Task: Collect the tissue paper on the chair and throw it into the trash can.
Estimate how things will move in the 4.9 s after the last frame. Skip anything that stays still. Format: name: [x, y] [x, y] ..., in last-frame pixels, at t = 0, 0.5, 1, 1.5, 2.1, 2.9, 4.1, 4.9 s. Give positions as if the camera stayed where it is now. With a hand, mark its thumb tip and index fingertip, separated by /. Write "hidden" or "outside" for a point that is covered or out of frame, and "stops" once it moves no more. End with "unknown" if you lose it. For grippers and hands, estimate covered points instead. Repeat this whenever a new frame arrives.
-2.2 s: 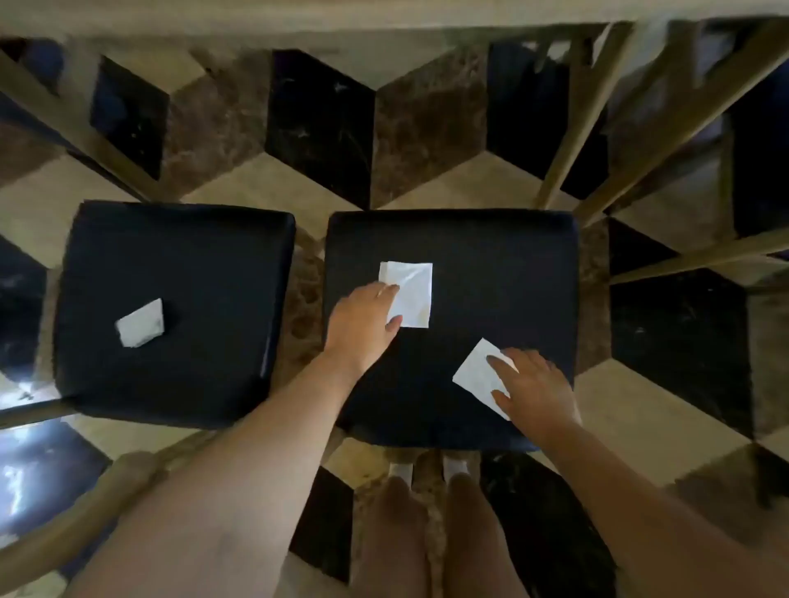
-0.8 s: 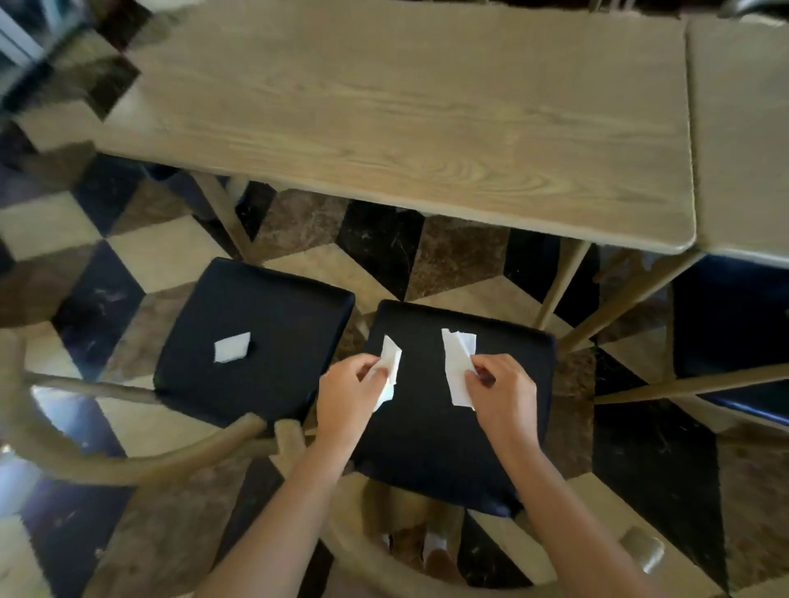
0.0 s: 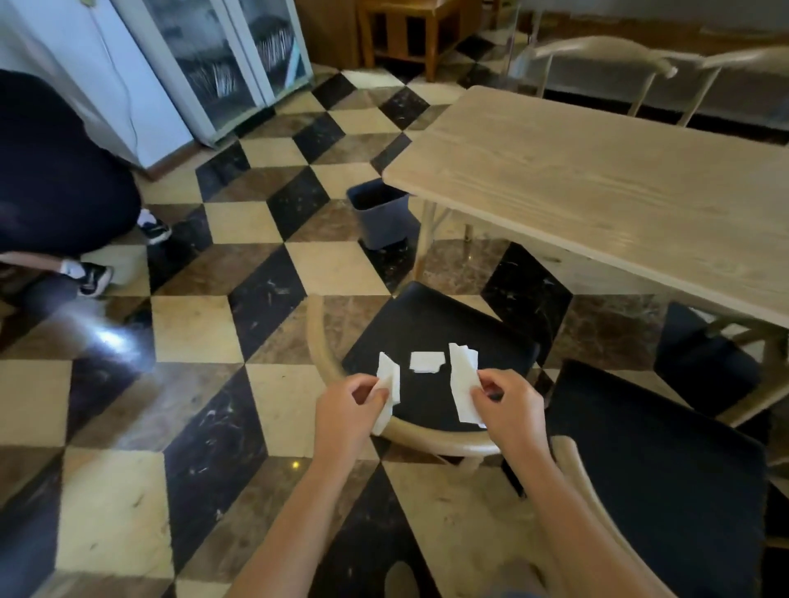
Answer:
white folded tissue: [387, 390] [373, 330] [364, 278] hidden hidden hidden hidden [326, 118]
white rectangular tissue: [465, 383] [386, 296] [376, 267] [381, 295] [378, 312] [308, 240] [262, 135] [328, 123]
small folded white tissue: [427, 361] [427, 361] [427, 361] [427, 361] [424, 360] [344, 253] [276, 126] [346, 123]
left hand: [386, 380]/[381, 375] [372, 315]/[373, 316] [377, 266]/[373, 261] [371, 292]/[369, 292] [368, 308]/[367, 309] [293, 236]/[292, 240] [249, 134]/[252, 138] [322, 119]/[325, 122]
right hand: [475, 386]/[475, 370] [393, 301]/[393, 290] [380, 275]/[385, 266] [408, 311]/[409, 305] [423, 367]/[426, 361] [348, 251]/[349, 249] [278, 121]/[281, 120] [351, 122]/[353, 122]

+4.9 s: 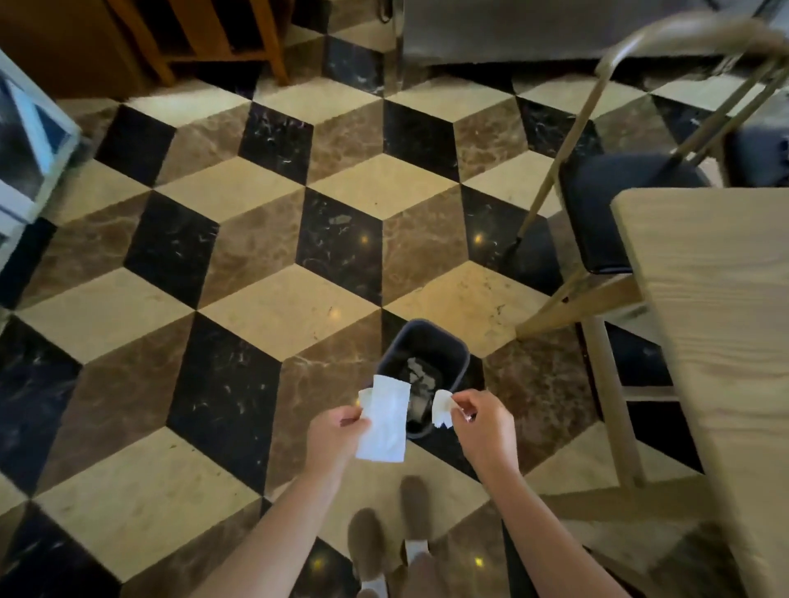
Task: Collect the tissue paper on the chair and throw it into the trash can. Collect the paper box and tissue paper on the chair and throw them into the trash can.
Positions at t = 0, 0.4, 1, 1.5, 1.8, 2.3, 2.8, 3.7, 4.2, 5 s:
white folded tissue: [365, 402] [395, 375] hidden hidden hidden hidden hidden hidden hidden hidden
white rectangular tissue: [386, 419] [408, 384] hidden hidden hidden hidden hidden hidden hidden hidden
small folded white tissue: [443, 408] [426, 384] hidden hidden hidden hidden hidden hidden hidden hidden
left hand: [367, 420]/[368, 412] [396, 387]/[396, 383] [393, 339]/[388, 326] [291, 179]/[275, 162] [219, 105]/[211, 94] [246, 7]/[246, 1] outside outside outside outside
right hand: [455, 403]/[453, 394] [434, 380]/[432, 376] [416, 335]/[416, 327] [331, 188]/[337, 169] [260, 94]/[276, 86] [288, 16]/[306, 9] outside outside outside outside

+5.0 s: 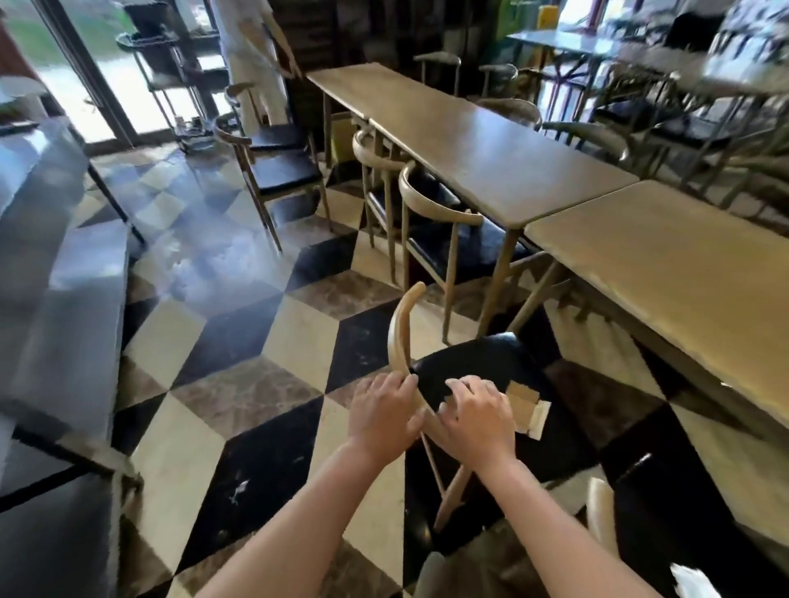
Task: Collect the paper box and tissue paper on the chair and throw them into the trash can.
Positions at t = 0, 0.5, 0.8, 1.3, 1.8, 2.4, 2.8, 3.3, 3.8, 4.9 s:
cardboard insert with a hole: [473, 415] [473, 415] [473, 415] [473, 415] [479, 405] [547, 350] [594, 371] hidden hidden hidden
flattened brown paper box: [526, 409] [526, 409] [526, 409] [526, 409] [531, 402] [611, 340] [667, 377] outside [774, 514] [730, 516]
crumpled white tissue: [694, 582] [694, 582] [694, 582] [694, 582] [694, 582] [694, 582] [694, 582] [694, 582] [694, 582] outside
left hand: [431, 403]/[421, 379] [476, 348]/[471, 330] [492, 355]/[492, 343] [480, 393]/[480, 385] [471, 386]/[473, 391] [532, 340]/[538, 339] [600, 365]/[612, 369] [775, 483]/[783, 489] [733, 489]/[750, 492] [698, 497]/[711, 499]
right hand: [439, 402]/[449, 384] [515, 369]/[525, 363] [545, 380]/[558, 379] [536, 418]/[555, 418] [550, 421]/[550, 419] [635, 372]/[637, 364] [702, 424]/[707, 409] outside outside outside

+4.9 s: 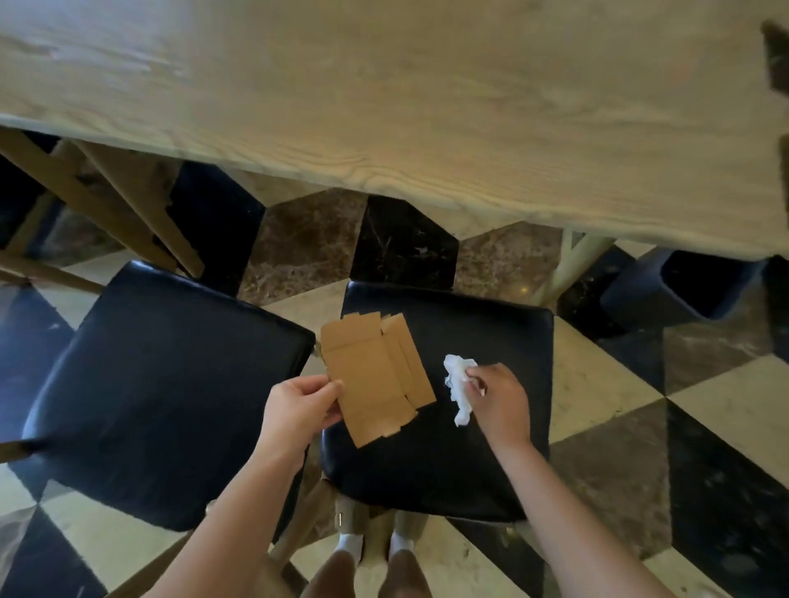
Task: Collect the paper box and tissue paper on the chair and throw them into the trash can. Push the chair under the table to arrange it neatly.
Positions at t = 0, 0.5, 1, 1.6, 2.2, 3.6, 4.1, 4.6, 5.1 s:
flattened brown paper box: [375, 376] [538, 489] outside outside outside outside hidden hidden hidden
crumpled white tissue: [460, 386] [643, 518] outside outside outside outside hidden hidden hidden
left hand: [341, 382]/[348, 377] [479, 466]/[486, 451] outside outside outside outside outside outside outside
right hand: [470, 377]/[469, 382] [681, 524]/[673, 491] outside outside outside outside outside outside outside

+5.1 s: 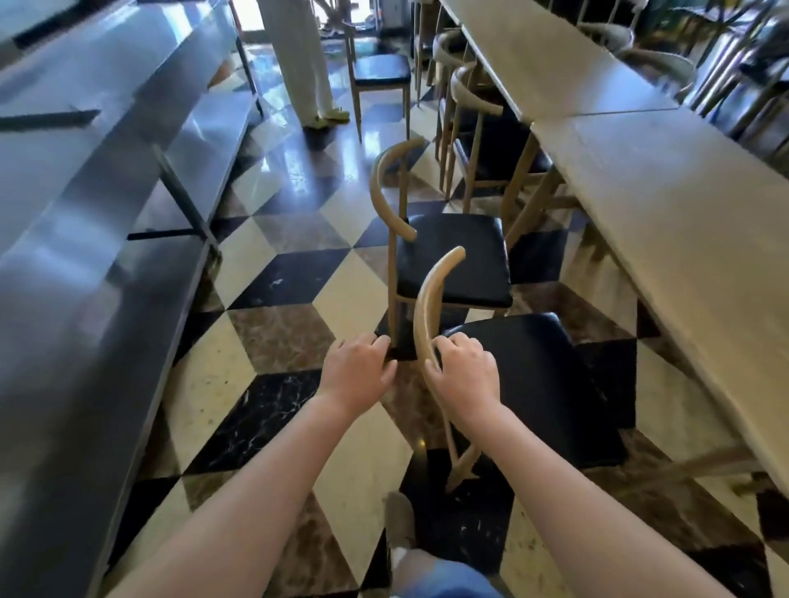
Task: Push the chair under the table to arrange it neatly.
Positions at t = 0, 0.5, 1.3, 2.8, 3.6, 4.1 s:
wooden chair with black seat: [450, 259] [450, 259] [446, 238] [451, 243] [508, 237] [530, 234]
left hand: [398, 356]/[391, 343] [330, 235]/[326, 227] [346, 162]/[350, 162] [387, 158]/[397, 163] [457, 160]/[468, 162] [480, 163]/[488, 162]
right hand: [428, 352]/[433, 341] [359, 235]/[367, 231] [363, 178]/[374, 179] [377, 184]/[388, 187] [460, 184]/[470, 188] [489, 189]/[502, 189]

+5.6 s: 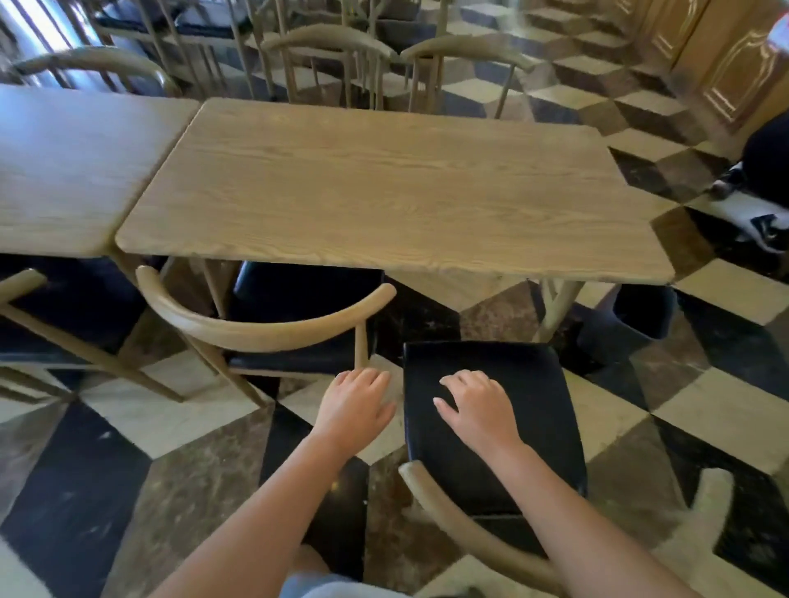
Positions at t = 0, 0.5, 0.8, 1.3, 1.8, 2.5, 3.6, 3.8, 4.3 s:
wooden chair with black seat: [493, 425] [495, 424] [496, 424] [494, 415] [485, 378] [477, 333] [468, 324] stops
left hand: [398, 396]/[392, 369] [605, 586]/[577, 531] [604, 597]/[590, 568] [587, 571]/[565, 537] [551, 474]/[535, 453] [527, 359]/[515, 349] [647, 323]/[626, 305] [744, 318]/[716, 306] outside
right hand: [437, 404]/[444, 386] [631, 571]/[614, 530] outside/[647, 571] [647, 574]/[635, 547] [606, 480]/[593, 455] [575, 374]/[570, 359] [685, 329]/[685, 321] [784, 335]/[785, 320] outside

